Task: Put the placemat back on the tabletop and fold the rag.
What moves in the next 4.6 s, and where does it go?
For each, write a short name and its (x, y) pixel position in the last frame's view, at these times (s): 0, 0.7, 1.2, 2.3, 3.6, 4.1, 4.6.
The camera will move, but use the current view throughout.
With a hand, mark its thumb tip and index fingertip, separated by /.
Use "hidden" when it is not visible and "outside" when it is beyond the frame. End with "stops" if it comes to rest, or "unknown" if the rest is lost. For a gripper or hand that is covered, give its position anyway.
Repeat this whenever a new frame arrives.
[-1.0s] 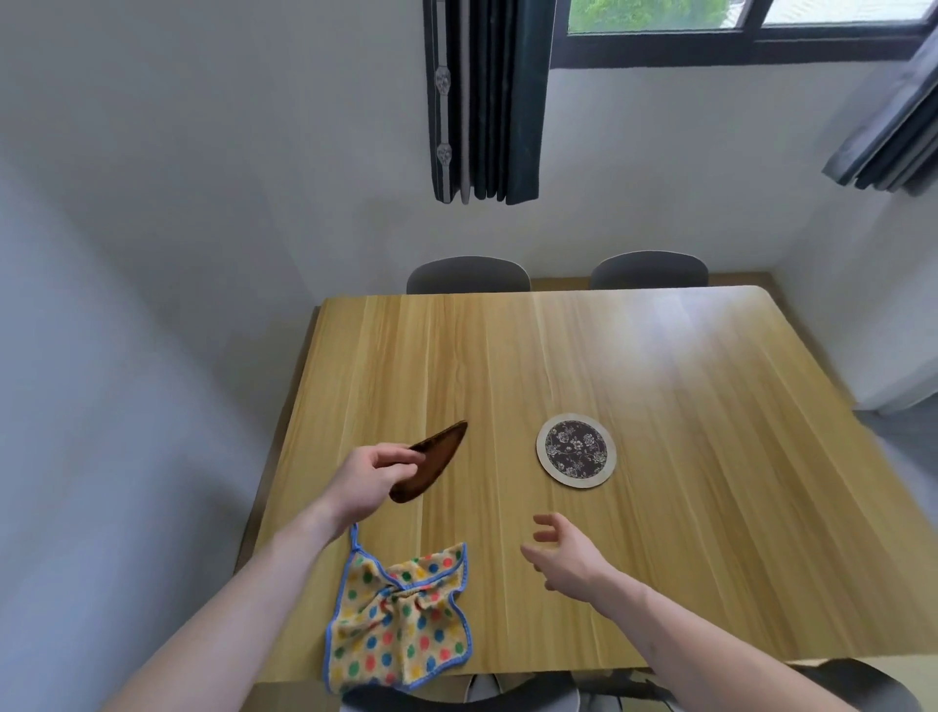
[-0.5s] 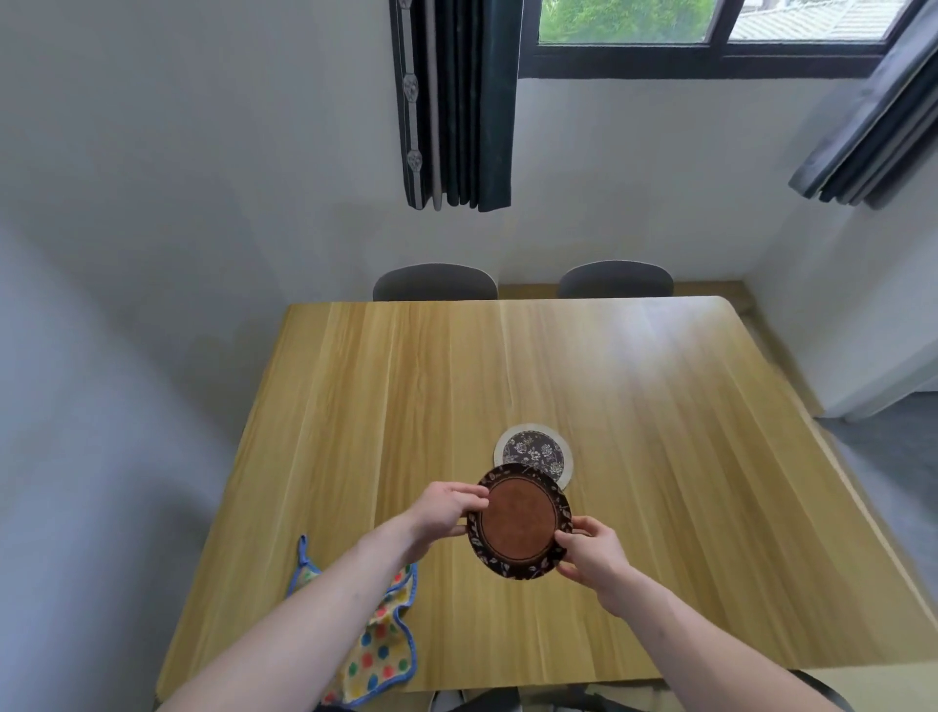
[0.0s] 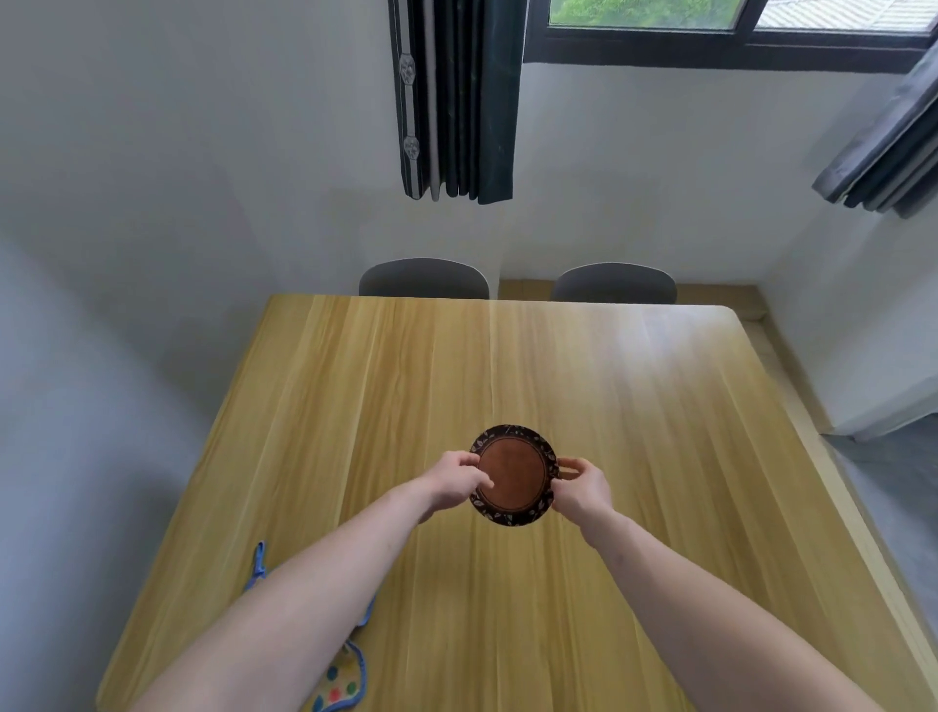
yellow polka-dot rag with blue trim: (340, 668) (299, 653) (300, 651) (343, 616) (311, 623) (306, 622) (320, 619)
left hand: (489, 487)/(478, 462) (250, 602)/(263, 562) (233, 600)/(269, 555) (250, 628)/(263, 625) (237, 656)/(243, 636) (227, 660)/(228, 622) (286, 617)/(271, 611)
right hand: (553, 485)/(558, 466) (457, 611)/(458, 574) (366, 609)/(356, 562) (382, 608)/(382, 609) (323, 615)/(340, 599) (316, 636)/(325, 615) (387, 657)/(389, 635)

